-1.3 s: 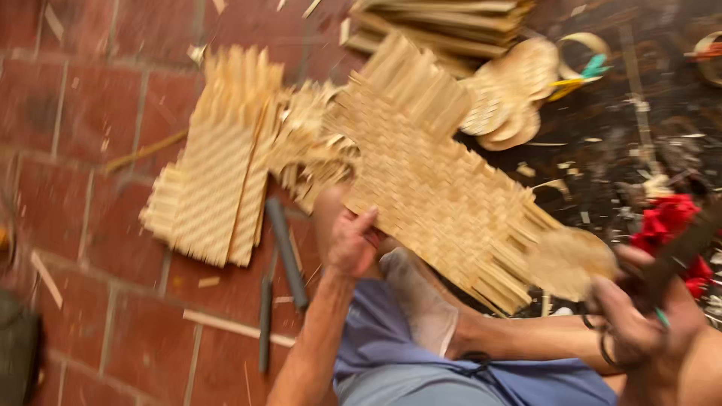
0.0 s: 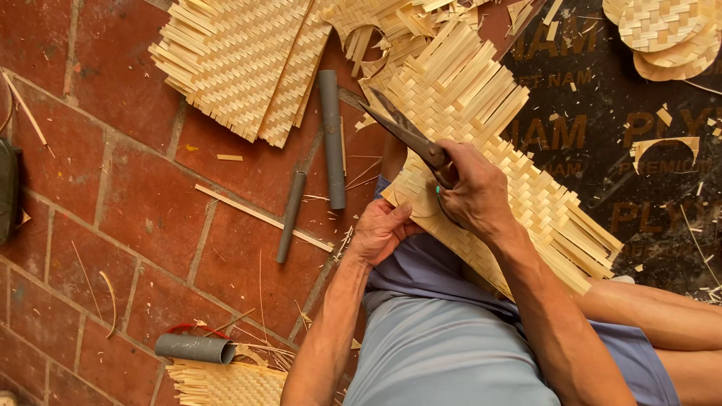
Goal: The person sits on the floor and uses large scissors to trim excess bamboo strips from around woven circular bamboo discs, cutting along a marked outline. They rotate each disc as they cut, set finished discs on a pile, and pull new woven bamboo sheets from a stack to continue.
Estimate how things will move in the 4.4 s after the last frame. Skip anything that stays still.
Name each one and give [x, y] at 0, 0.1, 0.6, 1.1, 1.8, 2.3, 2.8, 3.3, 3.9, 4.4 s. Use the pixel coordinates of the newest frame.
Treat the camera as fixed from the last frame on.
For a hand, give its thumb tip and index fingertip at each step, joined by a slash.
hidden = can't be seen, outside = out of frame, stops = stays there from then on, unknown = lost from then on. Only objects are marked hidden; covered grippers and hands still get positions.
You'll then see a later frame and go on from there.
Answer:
large dark scissors: [424, 148] [426, 153] [427, 148] [430, 144] [431, 147] [429, 150] [430, 148] [429, 149] [623, 282] [650, 247]
large woven bamboo sheet: [485, 175] [486, 177] [485, 175] [488, 173] [490, 174] [490, 174] [489, 173] [490, 174] outside outside
round woven bamboo disc: [421, 192] [421, 195] [420, 193] [422, 191] [423, 192] [423, 193] [424, 193] [422, 194] [517, 65] [670, 154]
left hand: [407, 203]/[425, 194] [406, 204]/[424, 195] [406, 202]/[425, 196] [409, 200]/[427, 202] [405, 198]/[425, 199] [406, 196]/[425, 199] [407, 196]/[425, 195] [421, 198]/[427, 186] [519, 85]/[504, 47] [672, 165]/[667, 155]
right hand: [431, 179]/[437, 145] [434, 182]/[438, 149] [433, 181]/[442, 145] [432, 180]/[441, 144] [435, 181]/[442, 147] [441, 179]/[441, 147] [436, 183]/[442, 145] [431, 183]/[441, 145] [577, 270]/[620, 239] [629, 260]/[630, 223]

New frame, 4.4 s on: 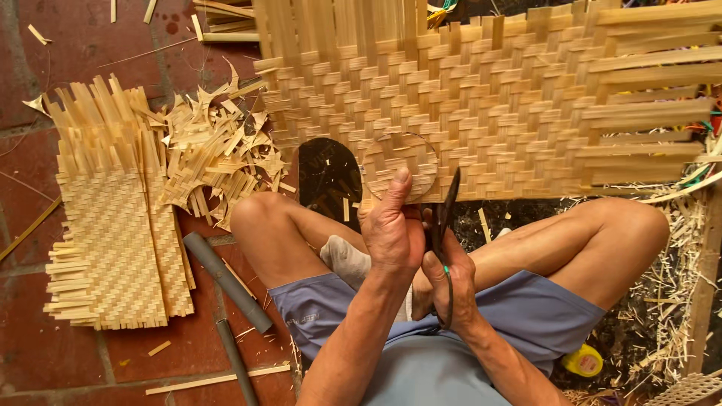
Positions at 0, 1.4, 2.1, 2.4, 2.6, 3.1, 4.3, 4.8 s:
large dark scissors: [442, 231] [429, 254] [414, 261] [419, 269] [425, 273] [451, 263] [443, 260] [441, 253]
large woven bamboo sheet: [474, 107] [441, 152] [419, 164] [410, 172] [422, 172] [443, 166] [439, 151] [431, 151]
round woven bamboo disc: [399, 167] [382, 211] [363, 220] [362, 225] [370, 227] [389, 226] [380, 232] [373, 234]
left hand: [403, 175]/[402, 166] [384, 219]/[381, 207] [366, 225]/[366, 212] [365, 231]/[364, 219] [373, 234]/[370, 219] [388, 234]/[387, 215] [381, 240]/[387, 226] [372, 241]/[379, 222]
right hand: [426, 256]/[428, 218] [411, 281]/[405, 270] [407, 296]/[384, 262] [411, 300]/[410, 275] [413, 303]/[430, 271] [444, 302]/[433, 274] [438, 298]/[426, 282] [442, 294]/[431, 274]

